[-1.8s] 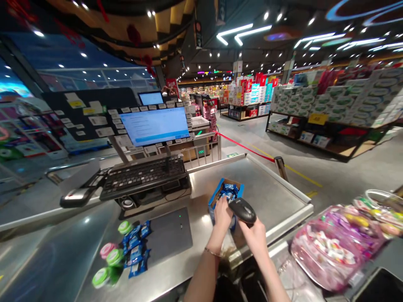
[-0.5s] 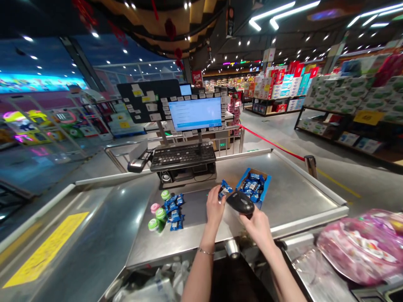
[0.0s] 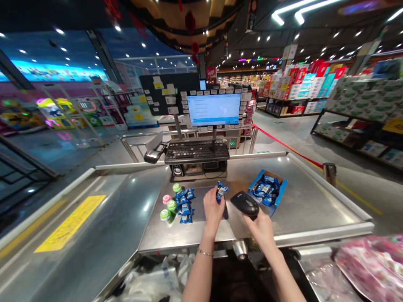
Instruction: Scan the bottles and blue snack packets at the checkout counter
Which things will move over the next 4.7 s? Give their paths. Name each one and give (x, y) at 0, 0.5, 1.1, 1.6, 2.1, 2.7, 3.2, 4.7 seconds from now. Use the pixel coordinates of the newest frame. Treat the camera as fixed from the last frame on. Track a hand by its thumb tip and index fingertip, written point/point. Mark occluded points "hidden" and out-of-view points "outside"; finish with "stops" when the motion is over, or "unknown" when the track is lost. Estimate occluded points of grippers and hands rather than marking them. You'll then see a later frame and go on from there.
black handheld barcode scanner: (245, 204) (235, 205) (259, 201) (296, 199) (298, 199) (298, 201) (276, 205) (238, 208)
blue snack packet: (221, 190) (178, 199) hidden hidden hidden hidden hidden hidden
blue snack packet: hidden hidden hidden hidden hidden (262, 182) (250, 184) (198, 206)
left hand: (220, 197)/(217, 187) (182, 202)/(176, 198) (241, 195)/(242, 188) (262, 185)/(262, 180) (261, 185)/(260, 182) (265, 188)/(264, 177) (252, 187)/(247, 174) (199, 211)/(195, 205)
right hand: (246, 213)/(247, 206) (236, 214)/(236, 210) (259, 208)/(259, 204) (293, 203)/(293, 203) (296, 203)/(295, 202) (296, 204)/(295, 203) (275, 210)/(274, 207) (240, 218)/(239, 211)

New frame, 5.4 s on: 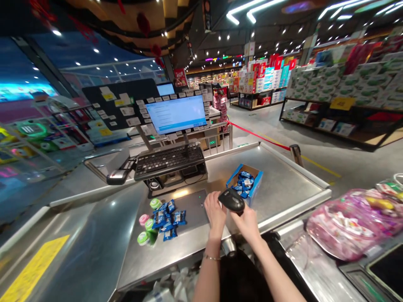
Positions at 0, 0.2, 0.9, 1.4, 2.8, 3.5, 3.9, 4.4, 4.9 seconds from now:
black handheld barcode scanner: (232, 200) (246, 194) (271, 188) (266, 189) (218, 210) (259, 188) (263, 188) (266, 187) (266, 188)
blue snack packet: hidden hidden (245, 181) (242, 178) (179, 215) (184, 204) stops
left hand: (222, 202)/(221, 193) (231, 194)/(231, 186) (248, 185)/(245, 177) (244, 182)/(243, 175) (183, 215)/(175, 213) (241, 187)/(239, 181) (244, 186)/(242, 183) (245, 188)/(242, 186) (245, 187)/(243, 174)
right hand: (233, 208)/(233, 202) (245, 200)/(247, 195) (269, 194)/(270, 192) (266, 197)/(266, 194) (220, 218)/(221, 214) (258, 194)/(258, 192) (262, 192)/(263, 191) (266, 193)/(265, 190) (266, 195)/(265, 191)

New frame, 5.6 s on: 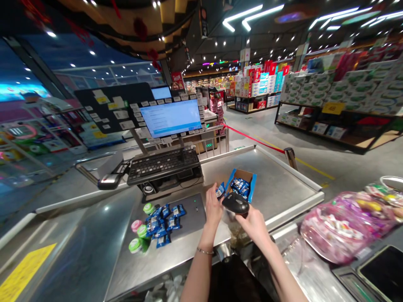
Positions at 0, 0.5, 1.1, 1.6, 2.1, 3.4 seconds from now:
black handheld barcode scanner: (236, 204) (228, 206) (234, 203) (269, 192) (271, 191) (229, 206)
blue snack packet: (220, 190) (181, 206) (178, 210) stops
blue snack packet: hidden hidden hidden hidden (239, 182) (206, 194)
left hand: (221, 197)/(216, 184) (183, 207)/(175, 205) (206, 203)/(203, 197) (238, 187)/(236, 180) (241, 187)/(238, 181) (207, 197)/(201, 191)
right hand: (240, 214)/(238, 209) (229, 215)/(230, 210) (233, 211)/(235, 207) (265, 198)/(267, 197) (269, 197)/(270, 196) (231, 214)/(231, 208)

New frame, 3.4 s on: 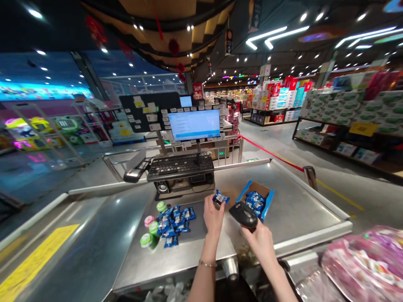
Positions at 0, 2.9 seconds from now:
black handheld barcode scanner: (243, 216) (281, 209)
left hand: (221, 203)/(215, 195) (257, 201)/(249, 191)
right hand: (245, 224)/(245, 218) (278, 212)/(278, 212)

